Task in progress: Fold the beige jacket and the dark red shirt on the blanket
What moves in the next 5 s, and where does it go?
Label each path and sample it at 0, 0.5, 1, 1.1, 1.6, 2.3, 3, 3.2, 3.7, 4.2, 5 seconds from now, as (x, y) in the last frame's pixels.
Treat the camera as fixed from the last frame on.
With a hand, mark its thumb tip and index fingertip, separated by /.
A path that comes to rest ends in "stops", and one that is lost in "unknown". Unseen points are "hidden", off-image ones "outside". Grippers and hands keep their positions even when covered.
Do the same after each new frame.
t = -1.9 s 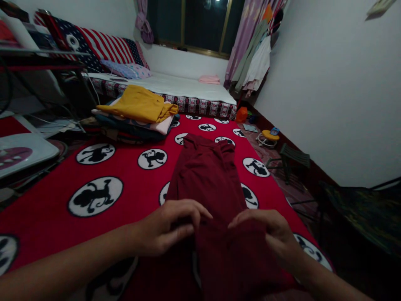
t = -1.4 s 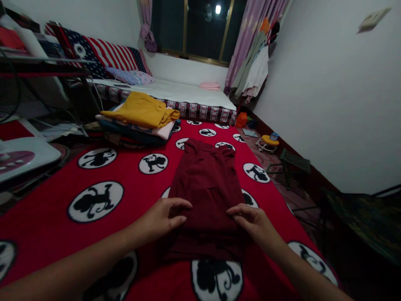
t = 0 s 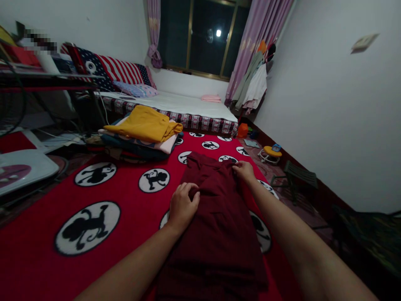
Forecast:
dark red zip shirt: (216, 217) (215, 219) (211, 220) (210, 221) (214, 215) (214, 217) (213, 220) (212, 226) (211, 222) (209, 222) (212, 181)
left hand: (196, 192)/(198, 190) (195, 195)/(197, 191) (195, 196)/(198, 191) (195, 196)/(198, 192) (196, 198)/(197, 193) (196, 198)/(196, 193) (195, 197)/(195, 189) (195, 194)/(194, 185) (182, 211)/(197, 211) (169, 246)/(194, 252) (195, 175)/(188, 165)
right hand: (233, 168)/(233, 166) (218, 166)/(217, 164) (189, 158)/(190, 157) (187, 158)/(188, 157) (193, 154)/(194, 156) (199, 163)/(199, 165) (203, 162)/(202, 160) (219, 171)/(216, 168) (261, 240)/(244, 228) (238, 249)/(225, 238) (229, 179)/(234, 171)

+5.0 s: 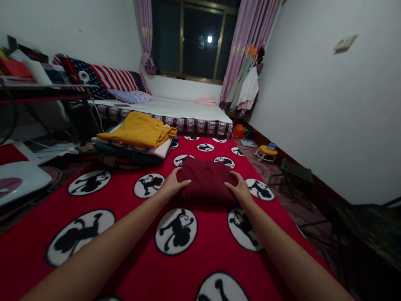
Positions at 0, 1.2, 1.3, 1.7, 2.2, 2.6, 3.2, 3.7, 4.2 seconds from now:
dark red zip shirt: (207, 181) (201, 183) (201, 183) (200, 183) (208, 183) (208, 183) (209, 172) (206, 188) (206, 185)
left hand: (190, 177)/(183, 167) (176, 195)/(176, 191) (176, 195)/(175, 191) (174, 198)/(172, 195) (210, 176)/(208, 167) (197, 170)/(192, 161) (191, 159)/(178, 140) (167, 209)/(184, 205) (186, 204)/(196, 200)
right hand: (224, 179)/(228, 170) (215, 169)/(217, 163) (213, 168)/(214, 166) (214, 162)/(215, 162) (212, 171)/(210, 164) (223, 172)/(227, 167) (225, 164)/(226, 156) (247, 209)/(239, 203) (228, 198)/(220, 196)

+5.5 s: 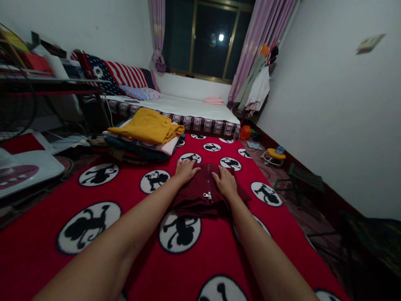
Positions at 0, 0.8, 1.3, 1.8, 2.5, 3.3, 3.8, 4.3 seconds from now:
dark red zip shirt: (207, 190) (217, 193) (204, 163) (211, 195) (209, 198) (209, 195) (213, 194) (246, 148)
left hand: (200, 168)/(196, 163) (240, 221)/(249, 215) (196, 197)/(202, 190) (187, 214)/(198, 198) (178, 199)/(174, 189) (215, 257)/(233, 219) (213, 182)/(216, 186) (200, 167)/(195, 159)
right hand: (214, 173)/(218, 166) (236, 180)/(237, 182) (220, 185)/(207, 167) (233, 200)/(241, 186) (237, 191)/(244, 187) (186, 197)/(201, 189) (216, 187)/(217, 195) (249, 146)/(249, 152)

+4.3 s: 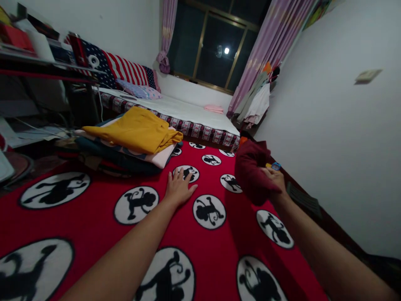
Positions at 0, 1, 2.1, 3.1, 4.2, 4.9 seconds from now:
dark red zip shirt: (254, 170) (222, 161) (229, 165) stops
mustard yellow long-sleeve top: (137, 130) (137, 130) (137, 130) (147, 132) (125, 231) (131, 256)
left hand: (197, 185)/(192, 174) (196, 185)/(191, 174) (197, 184)/(191, 173) (133, 136)/(129, 131) (129, 242)/(144, 221) (122, 235)/(123, 205)
right hand: (258, 168)/(256, 175) (236, 157)/(242, 154) (203, 178)/(208, 170) (198, 201)/(202, 190) (187, 212)/(187, 200) (164, 223)/(160, 215)

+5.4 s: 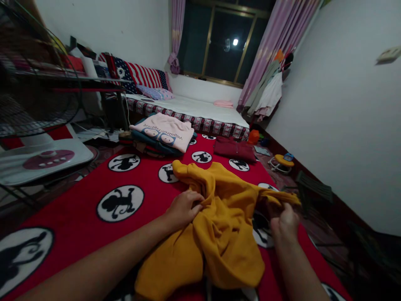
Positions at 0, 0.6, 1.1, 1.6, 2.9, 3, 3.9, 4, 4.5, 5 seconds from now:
mustard yellow long-sleeve top: (213, 222) (196, 209) (197, 220) (204, 190) (203, 220) (203, 220) (203, 223) (204, 223) (205, 221) (204, 218)
left hand: (203, 206)/(205, 205) (124, 171)/(121, 171) (184, 188)/(191, 176) (174, 161)/(181, 150) unknown
right hand: (280, 198)/(283, 197) (239, 180)/(244, 173) (227, 206)/(217, 196) (242, 181)/(242, 171) (271, 259)/(264, 255) (269, 235)/(261, 228) (270, 177)/(272, 177) (270, 177)/(269, 171) (250, 175)/(251, 180) (235, 168)/(238, 167)

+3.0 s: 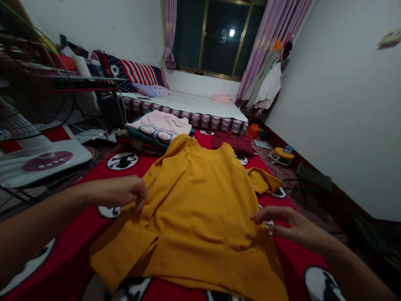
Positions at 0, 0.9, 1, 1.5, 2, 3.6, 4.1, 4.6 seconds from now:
mustard yellow long-sleeve top: (202, 213) (203, 217) (204, 217) (204, 215) (204, 212) (204, 209) (211, 208) (209, 208)
right hand: (266, 225)/(259, 219) (268, 170)/(270, 169) (268, 170)/(267, 164) (248, 169)/(250, 173) (233, 162)/(237, 161) (286, 233)/(271, 231) (260, 196)/(253, 191) (234, 161)/(238, 155)

